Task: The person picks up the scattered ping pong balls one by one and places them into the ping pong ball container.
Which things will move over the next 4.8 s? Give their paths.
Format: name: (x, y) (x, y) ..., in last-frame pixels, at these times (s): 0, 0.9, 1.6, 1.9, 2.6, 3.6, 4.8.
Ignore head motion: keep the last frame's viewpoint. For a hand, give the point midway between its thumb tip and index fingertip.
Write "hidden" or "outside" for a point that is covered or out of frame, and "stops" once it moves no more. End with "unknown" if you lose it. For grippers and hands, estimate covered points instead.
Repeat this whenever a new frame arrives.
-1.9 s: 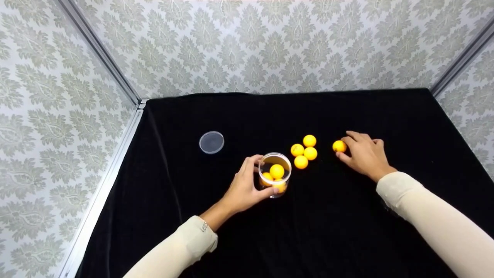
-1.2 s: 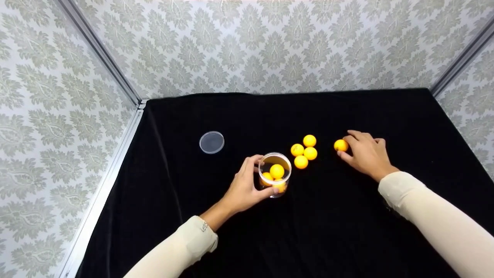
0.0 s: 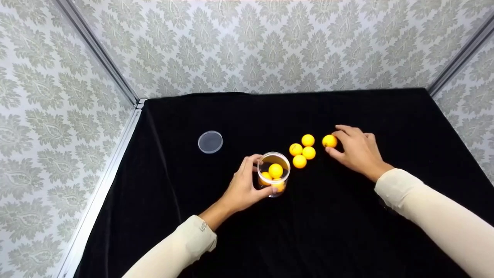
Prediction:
orange ping pong ball: (330, 141) (303, 148) (283, 155) (276, 159) (272, 163) (271, 179) (271, 179)
right hand: (325, 141) (298, 149) (277, 156) (271, 159) (267, 163) (274, 153) (301, 135)

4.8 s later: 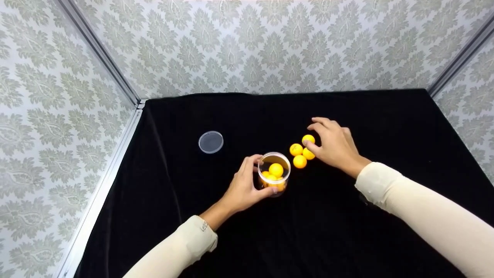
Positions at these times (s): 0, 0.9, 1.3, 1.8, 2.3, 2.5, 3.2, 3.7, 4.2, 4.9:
orange ping pong ball: (299, 161) (299, 161) (299, 161) (299, 161) (301, 160) (302, 158) (304, 152) (302, 144) (295, 140) (280, 152)
right hand: (301, 135) (297, 154) (294, 157) (294, 159) (295, 158) (296, 156) (298, 149) (298, 143) (290, 139) (276, 152)

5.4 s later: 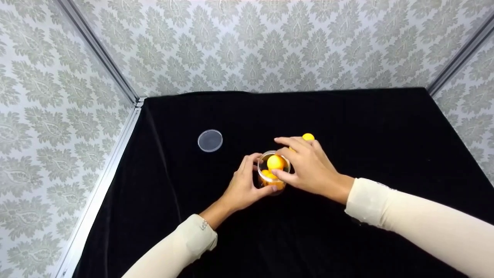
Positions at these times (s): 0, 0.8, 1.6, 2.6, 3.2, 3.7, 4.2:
right hand: (270, 162) (272, 162) (278, 154) (299, 134) (300, 139) (301, 145) (299, 149)

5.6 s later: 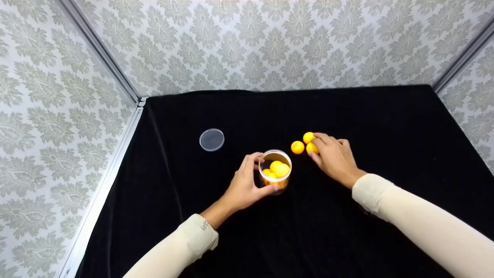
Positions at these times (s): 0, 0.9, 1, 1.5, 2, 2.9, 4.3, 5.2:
orange ping pong ball: (312, 148) (303, 134) (299, 135) (282, 147) (269, 158) (268, 164) stops
right hand: (305, 145) (295, 133) (292, 133) (275, 145) (262, 156) (261, 160) (285, 124) (296, 129)

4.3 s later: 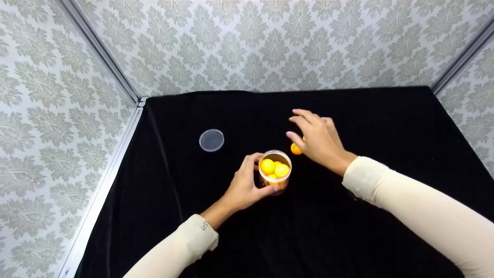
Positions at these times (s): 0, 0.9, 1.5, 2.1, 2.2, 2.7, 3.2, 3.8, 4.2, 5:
orange ping pong ball: (296, 149) (296, 149) (296, 149) (297, 147) (297, 147) (297, 147) (296, 147) (297, 145) (296, 142) (292, 138)
right hand: (284, 125) (295, 130) (292, 140) (291, 143) (291, 144) (292, 146) (292, 146) (293, 143) (292, 140) (287, 137)

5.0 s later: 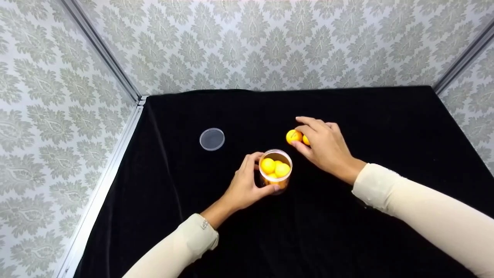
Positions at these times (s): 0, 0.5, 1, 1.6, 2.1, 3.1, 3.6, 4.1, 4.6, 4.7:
orange ping pong ball: (293, 137) (284, 145) (277, 158) (273, 170) stops
right hand: (289, 136) (280, 143) (273, 157) (271, 161) (272, 159) (293, 125) (298, 122) (300, 125) (302, 129) (302, 131)

